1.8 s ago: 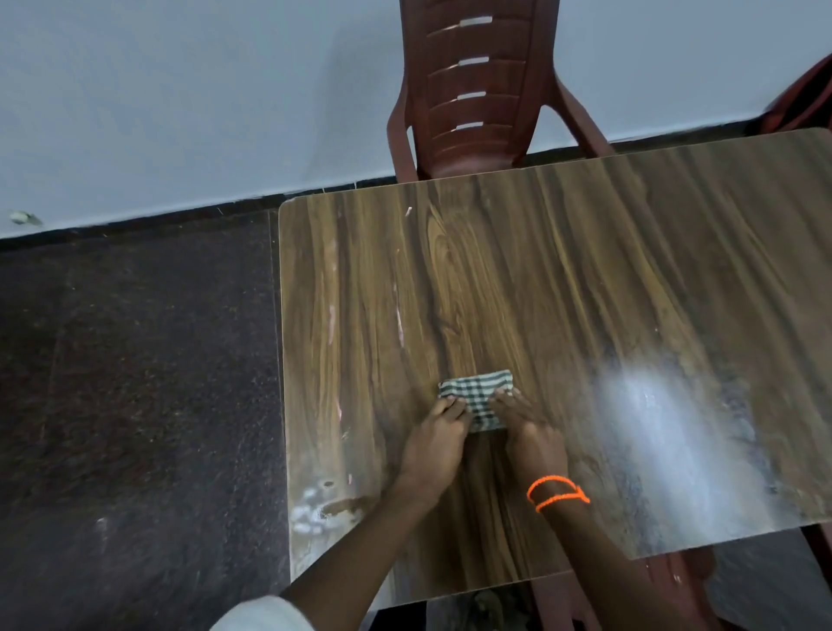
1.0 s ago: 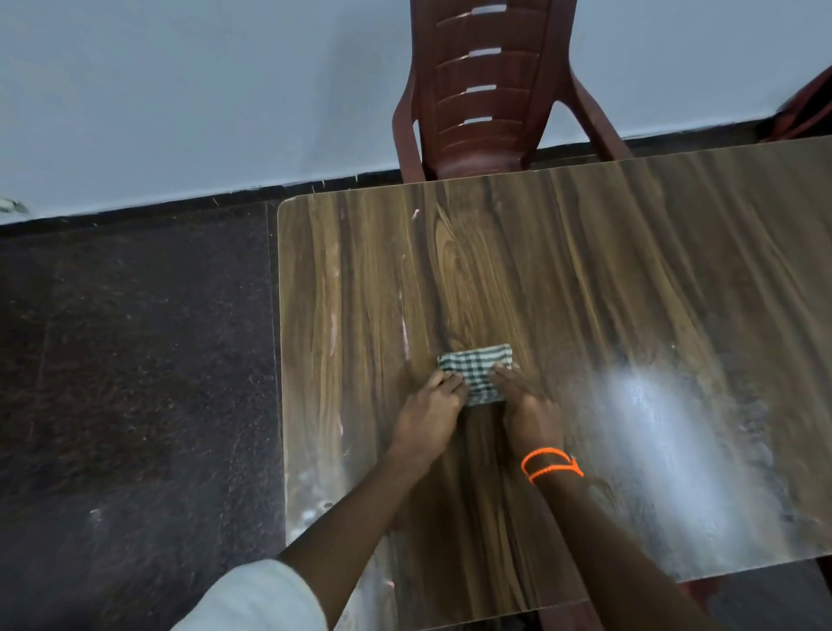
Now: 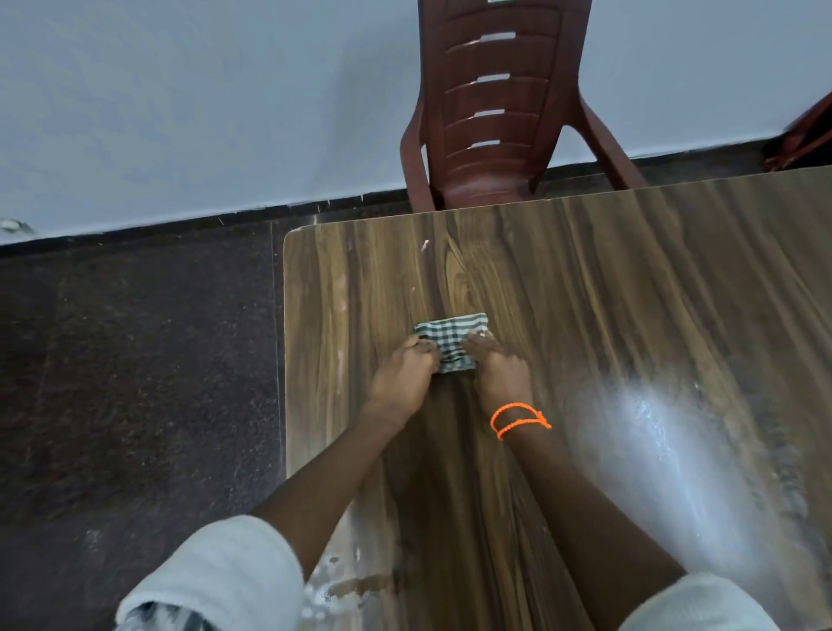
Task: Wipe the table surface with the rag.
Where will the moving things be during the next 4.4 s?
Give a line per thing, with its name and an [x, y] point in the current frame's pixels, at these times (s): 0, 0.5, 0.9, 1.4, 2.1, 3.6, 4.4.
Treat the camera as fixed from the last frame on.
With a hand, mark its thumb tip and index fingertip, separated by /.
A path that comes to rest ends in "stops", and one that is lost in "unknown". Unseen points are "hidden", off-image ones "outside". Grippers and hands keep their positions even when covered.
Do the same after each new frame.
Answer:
green and white checkered rag: [451, 341] [480, 334] [427, 332] [454, 281] [456, 253] [450, 216] [413, 219]
left hand: [435, 362]/[441, 357] [459, 355]/[467, 347] [412, 350]/[416, 349] [438, 302]/[439, 304] [441, 275]/[444, 272] [431, 234]/[432, 236] [395, 236]/[403, 228]
right hand: [481, 366]/[461, 346] [513, 363]/[492, 340] [461, 355]/[439, 337] [478, 299]/[464, 283] [480, 267]/[466, 252] [478, 229]/[463, 221] [439, 231]/[423, 221]

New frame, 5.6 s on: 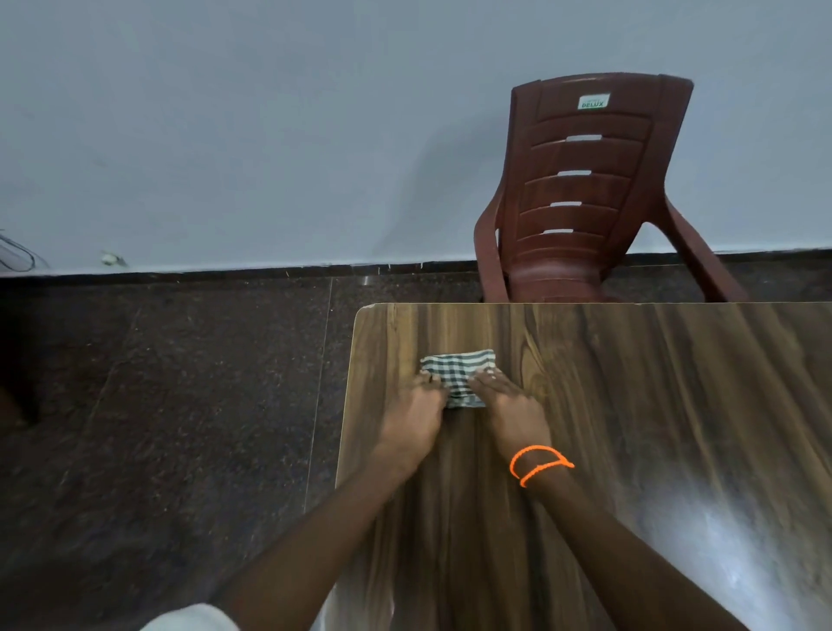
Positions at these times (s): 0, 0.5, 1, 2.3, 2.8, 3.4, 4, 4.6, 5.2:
green and white checkered rag: [459, 377] [435, 396] [460, 412] [473, 505] [444, 583] [435, 611] outside outside outside
left hand: [441, 395]/[446, 390] [411, 405]/[412, 402] [432, 426]/[437, 421] [446, 533]/[455, 518] [411, 616]/[427, 592] outside/[410, 628] outside outside outside
right hand: [494, 404]/[470, 380] [466, 426]/[443, 400] [489, 442]/[470, 413] [515, 557]/[491, 517] outside/[462, 610] outside/[450, 628] outside outside outside

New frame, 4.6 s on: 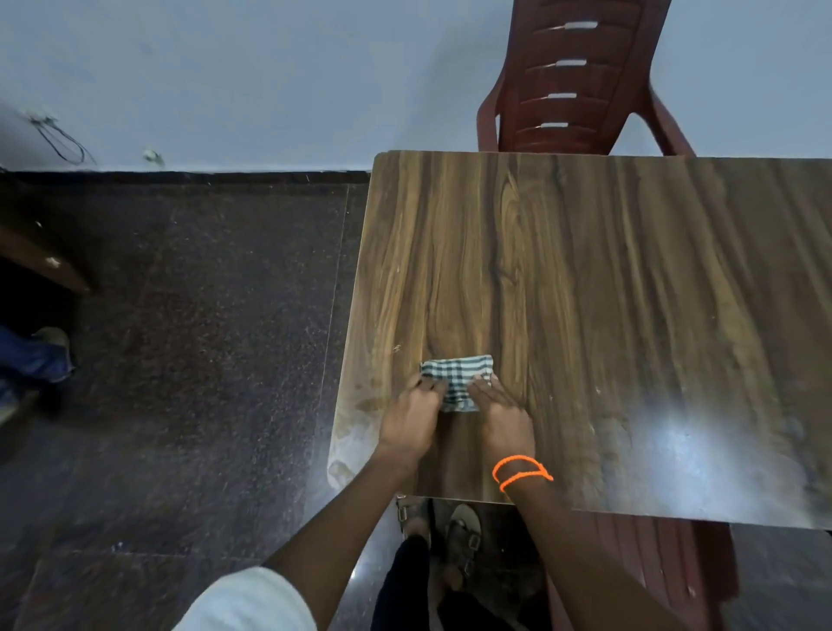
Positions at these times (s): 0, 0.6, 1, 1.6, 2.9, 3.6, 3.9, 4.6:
green and white checkered rag: [458, 383] [451, 445] [411, 458] [398, 454] [374, 428] [386, 398] [367, 422] [367, 385]
left hand: [430, 402]/[447, 383] [425, 483]/[441, 463] [377, 481]/[397, 470] [388, 496]/[381, 492] [357, 445]/[359, 427] [369, 422]/[370, 394] [361, 465]/[360, 448] [358, 408]/[351, 382]
right hand: [489, 414]/[468, 389] [485, 495]/[463, 456] [443, 505]/[422, 472] [434, 494]/[413, 462] [405, 464]/[385, 435] [414, 432]/[396, 407] [399, 474]/[375, 442] [396, 411]/[377, 387]

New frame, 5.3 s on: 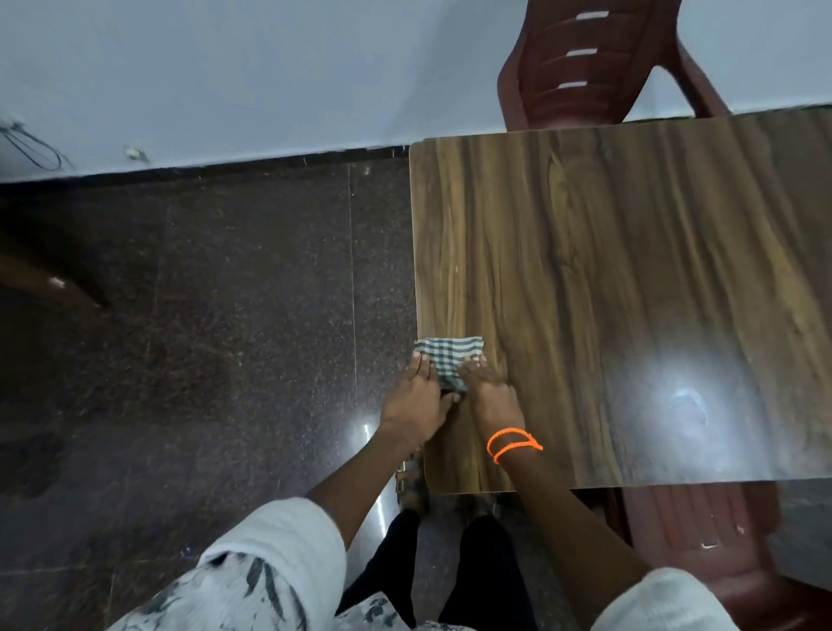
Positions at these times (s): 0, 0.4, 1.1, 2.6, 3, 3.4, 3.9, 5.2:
green and white checkered rag: [449, 362] [471, 335] [471, 325] [472, 274] [439, 256] [465, 229] [447, 234] [431, 183]
left hand: [454, 389]/[428, 358] [472, 368]/[451, 336] [467, 357]/[454, 326] [472, 298]/[454, 272] [437, 286]/[424, 265] [457, 247]/[449, 233] [438, 253]/[434, 239] [422, 199]/[414, 198]
right hand: [476, 389]/[458, 365] [496, 357]/[484, 336] [498, 352]/[485, 330] [499, 292]/[484, 275] [463, 276]/[448, 257] [487, 250]/[475, 233] [472, 261]/[460, 241] [453, 203]/[441, 188]

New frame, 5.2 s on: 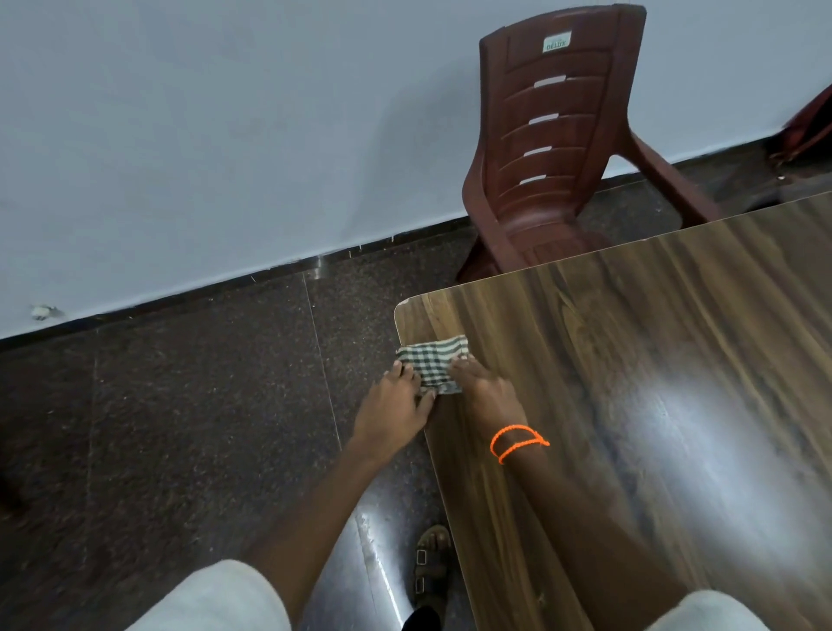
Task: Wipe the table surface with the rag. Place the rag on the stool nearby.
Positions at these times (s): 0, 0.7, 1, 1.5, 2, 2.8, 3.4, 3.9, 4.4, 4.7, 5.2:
green and white checkered rag: [434, 364] [428, 336] [458, 312] [419, 297] [424, 344] [503, 492] outside outside outside outside outside
left hand: [430, 391]/[415, 382] [427, 365]/[410, 351] [455, 333]/[439, 321] [418, 322]/[401, 318] [432, 376]/[408, 359] [504, 535]/[481, 501] outside outside outside outside outside
right hand: [468, 386]/[448, 368] [462, 357]/[442, 339] [491, 331]/[473, 316] [447, 312]/[432, 299] [460, 362]/[439, 346] [548, 520]/[516, 492] outside outside outside outside outside

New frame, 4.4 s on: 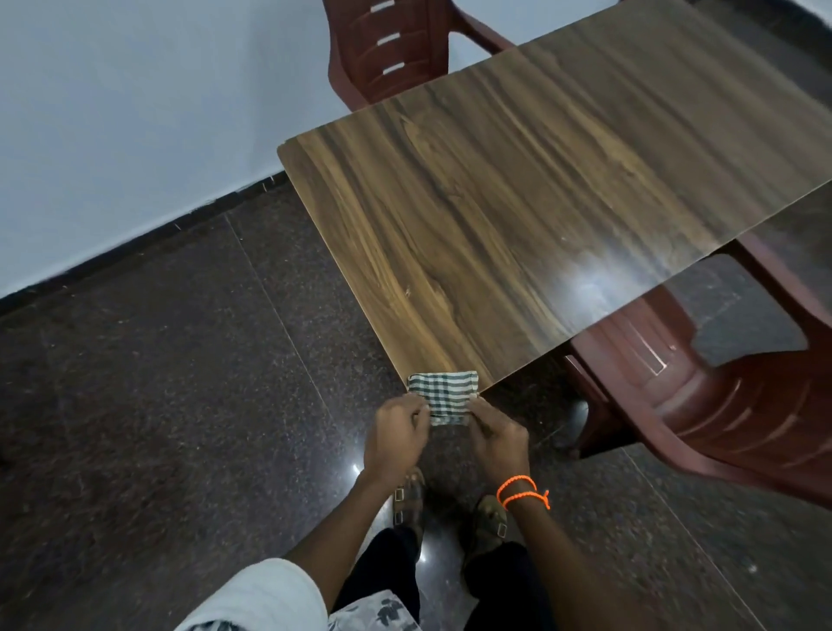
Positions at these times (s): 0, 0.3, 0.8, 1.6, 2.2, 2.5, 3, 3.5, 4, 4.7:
green and white checkered rag: [445, 397] [444, 398] [491, 421] outside outside outside outside outside outside outside
left hand: [422, 406]/[422, 418] [426, 393]/[421, 405] [469, 417]/[459, 411] outside outside outside outside outside outside outside
right hand: [471, 419]/[467, 403] [469, 399]/[474, 398] [516, 434]/[523, 426] outside outside outside outside outside outside outside

